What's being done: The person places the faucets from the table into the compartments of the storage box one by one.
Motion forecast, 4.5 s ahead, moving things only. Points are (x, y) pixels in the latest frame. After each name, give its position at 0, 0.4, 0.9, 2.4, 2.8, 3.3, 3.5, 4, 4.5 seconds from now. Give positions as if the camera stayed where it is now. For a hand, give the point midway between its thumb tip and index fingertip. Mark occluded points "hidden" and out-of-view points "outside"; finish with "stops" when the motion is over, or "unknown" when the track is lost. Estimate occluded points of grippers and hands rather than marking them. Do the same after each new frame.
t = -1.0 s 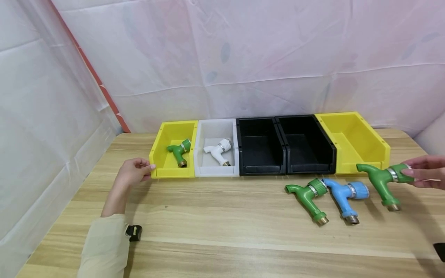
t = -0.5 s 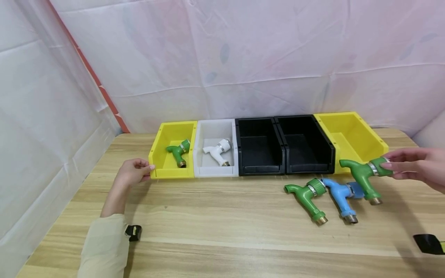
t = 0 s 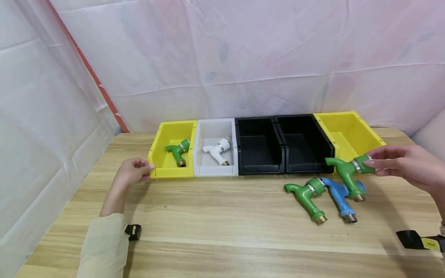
green plastic faucet: (346, 170) (335, 167) (324, 166) (302, 167) (299, 165) (294, 164) (291, 162) (284, 158) (278, 154)
right hand: (377, 160) (366, 157) (353, 155) (328, 155) (325, 154) (317, 152) (314, 151) (306, 148) (300, 142)

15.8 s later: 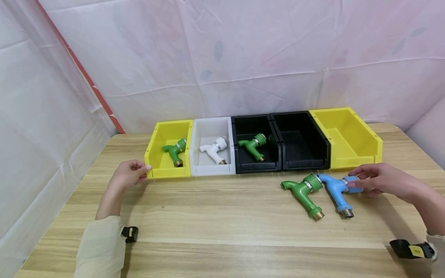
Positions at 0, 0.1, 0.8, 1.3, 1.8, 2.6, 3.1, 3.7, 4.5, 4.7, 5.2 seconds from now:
blue plastic faucet: (335, 188) (335, 188) (334, 188) (335, 187) (335, 186) (341, 176) (338, 170) (335, 162) (329, 154) (325, 152) (317, 149)
right hand: (360, 181) (360, 182) (359, 181) (359, 180) (362, 179) (366, 167) (364, 160) (361, 152) (355, 144) (350, 142) (341, 138)

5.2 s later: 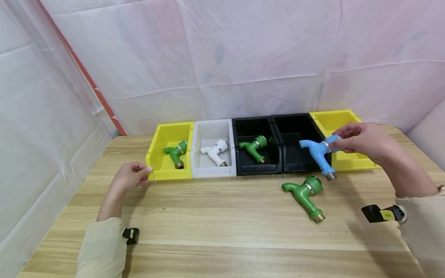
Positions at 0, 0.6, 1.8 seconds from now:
blue plastic faucet: (318, 151) (310, 147) (303, 141)
right hand: (341, 140) (332, 137) (322, 131)

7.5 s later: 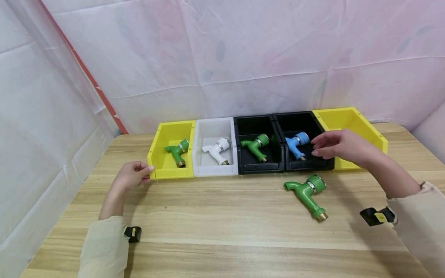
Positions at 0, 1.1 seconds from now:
right hand: (323, 148) (331, 171)

